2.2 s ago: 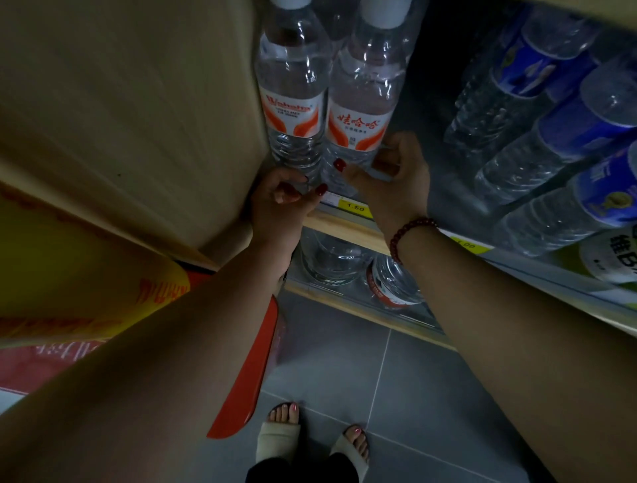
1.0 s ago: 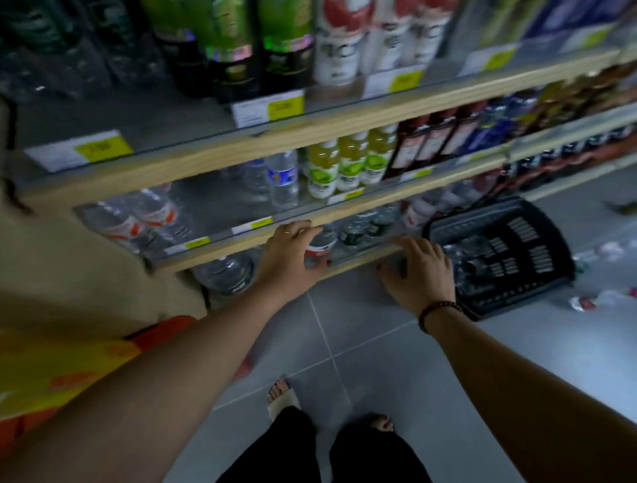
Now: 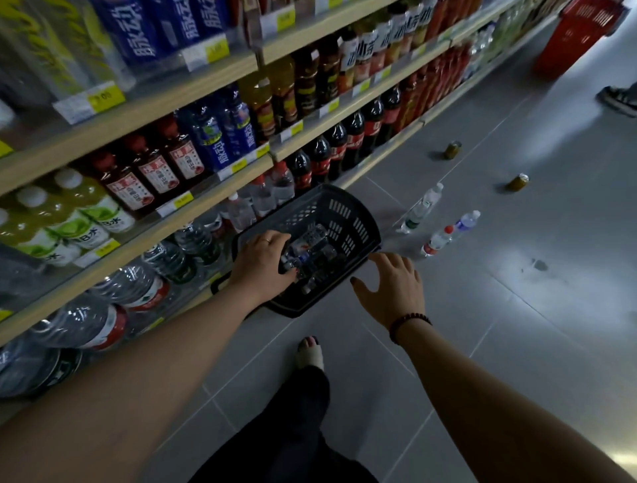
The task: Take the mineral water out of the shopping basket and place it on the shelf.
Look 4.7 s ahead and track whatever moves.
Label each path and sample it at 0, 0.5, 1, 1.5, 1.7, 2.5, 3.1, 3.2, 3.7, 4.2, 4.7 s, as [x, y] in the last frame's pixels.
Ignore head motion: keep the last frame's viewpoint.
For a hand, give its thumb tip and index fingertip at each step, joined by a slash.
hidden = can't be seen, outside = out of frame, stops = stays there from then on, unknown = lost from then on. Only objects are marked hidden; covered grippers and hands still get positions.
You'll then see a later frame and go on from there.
water bottle with red and white label: [311, 239] [311, 239] [311, 239] [311, 239] [311, 239] [300, 247] [304, 257] [302, 260] [291, 274] stops
left hand: [297, 266]/[287, 232] [301, 208]/[284, 187] [292, 221]/[271, 214] [302, 262]/[286, 262] [304, 268]/[288, 267] [297, 266]/[285, 268] [295, 252]/[299, 256] [294, 250]/[299, 257] [277, 266]/[287, 270] stops
right hand: [354, 277]/[369, 252] [347, 216]/[351, 197] [327, 203]/[325, 193] [315, 245]/[311, 236] [309, 247]/[306, 238] [300, 254]/[301, 241] [304, 260]/[302, 261] [302, 264]/[300, 264] [305, 249]/[306, 251] [298, 253]/[300, 246] [295, 258]/[299, 254]

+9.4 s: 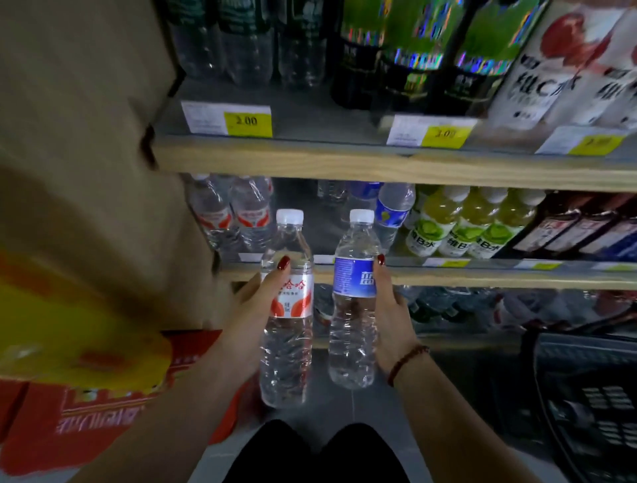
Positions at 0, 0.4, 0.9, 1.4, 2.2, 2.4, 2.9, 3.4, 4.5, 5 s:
water bottle with red and white label: [288, 312] [307, 294] [296, 291] [284, 294] [278, 298] [279, 296] [279, 296] [283, 295] [280, 280] [293, 227]
water bottle with blue label: [355, 301] [350, 267] [349, 222] [341, 215] [340, 214] [342, 211] [356, 211] [358, 209] [356, 216] [356, 216]
left hand: [293, 271]/[298, 273] [306, 256]/[310, 259] [298, 265]/[301, 249] [289, 269]/[284, 239] [281, 268]/[282, 248] [280, 266]/[283, 251] [280, 266]/[280, 249] [284, 267]/[280, 248] [280, 253]/[286, 233] [275, 255]/[273, 250]
right hand: [367, 255]/[360, 276] [360, 244]/[363, 252] [360, 214]/[359, 213] [347, 202]/[342, 216] [315, 234]/[354, 215] [321, 236]/[356, 221] [335, 237]/[364, 226] [336, 241]/[367, 229] [282, 286]/[288, 270] [289, 236]/[298, 220]

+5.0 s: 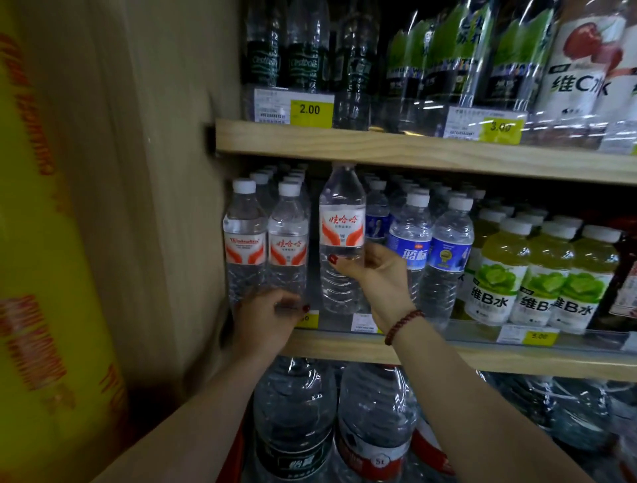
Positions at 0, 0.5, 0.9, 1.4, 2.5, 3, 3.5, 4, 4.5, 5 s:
left hand: [306, 310]/[305, 301] [302, 314]/[302, 308] [303, 313]/[303, 308] [304, 313]/[303, 310] [300, 314]/[300, 309] [345, 284]/[337, 265] [514, 236]/[494, 210] unknown
right hand: [332, 264]/[342, 248] [323, 263]/[331, 251] [322, 269]/[328, 256] [317, 275]/[328, 259] [326, 279]/[331, 272] [369, 276]/[377, 242] outside unknown

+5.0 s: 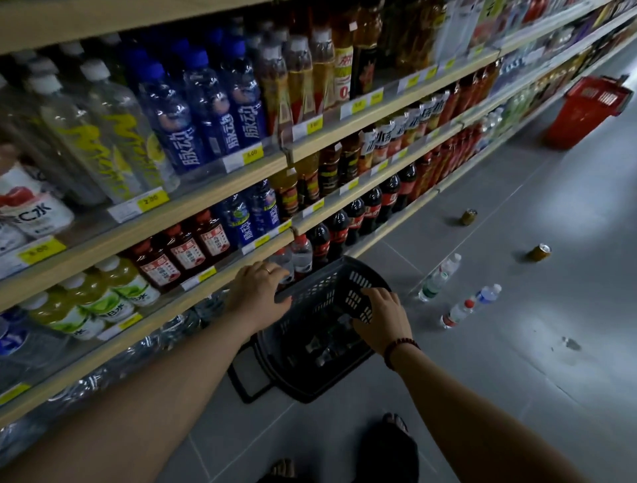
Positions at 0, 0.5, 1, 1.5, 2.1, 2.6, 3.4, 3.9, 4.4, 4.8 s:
water bottle with dark green label: [330, 336] [330, 336] [330, 336] [330, 336] [327, 334] [328, 332] [315, 353] [308, 361] [313, 358] [308, 343]
water bottle with dark green label: [336, 352] [336, 352] [336, 352] [336, 352] [336, 352] [336, 352] [336, 352] [339, 345] [337, 332] [328, 309]
left hand: [292, 294]/[286, 273] [310, 284]/[293, 274] [299, 313]/[281, 310] [321, 330]/[307, 335] [317, 339]/[308, 345] [310, 340]/[301, 349] [292, 334]/[301, 334] [286, 343]/[295, 342] [290, 336]/[301, 336] [289, 310]/[296, 315]
right hand: [354, 316]/[364, 286] [368, 274]/[364, 253] [340, 287]/[331, 272] [335, 318]/[327, 307] [329, 336]/[325, 327] [328, 337]/[329, 332] [316, 332]/[316, 332] [336, 355]/[329, 348] [331, 337]/[328, 332] [320, 305]/[319, 304]

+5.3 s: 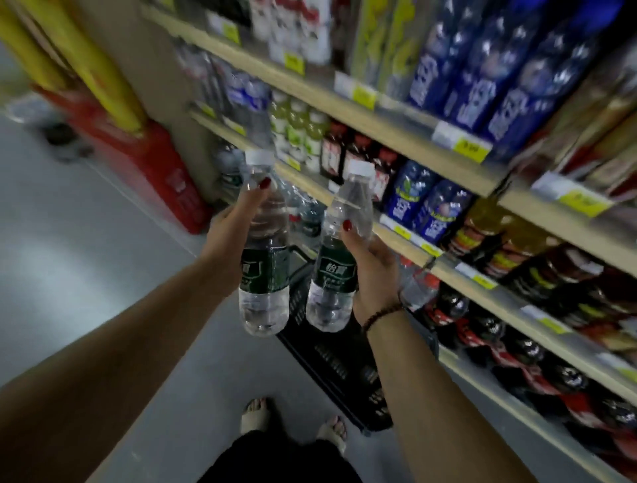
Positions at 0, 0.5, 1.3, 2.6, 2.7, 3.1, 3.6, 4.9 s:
water bottle with dark green label: [265, 246] outside outside outside outside outside outside outside
water bottle with dark green label: [340, 250] outside outside outside outside outside outside outside
left hand: [272, 182]/[285, 206] outside outside outside outside outside outside outside
right hand: [336, 224]/[358, 253] [22, 105]/[85, 122] outside outside outside outside outside outside

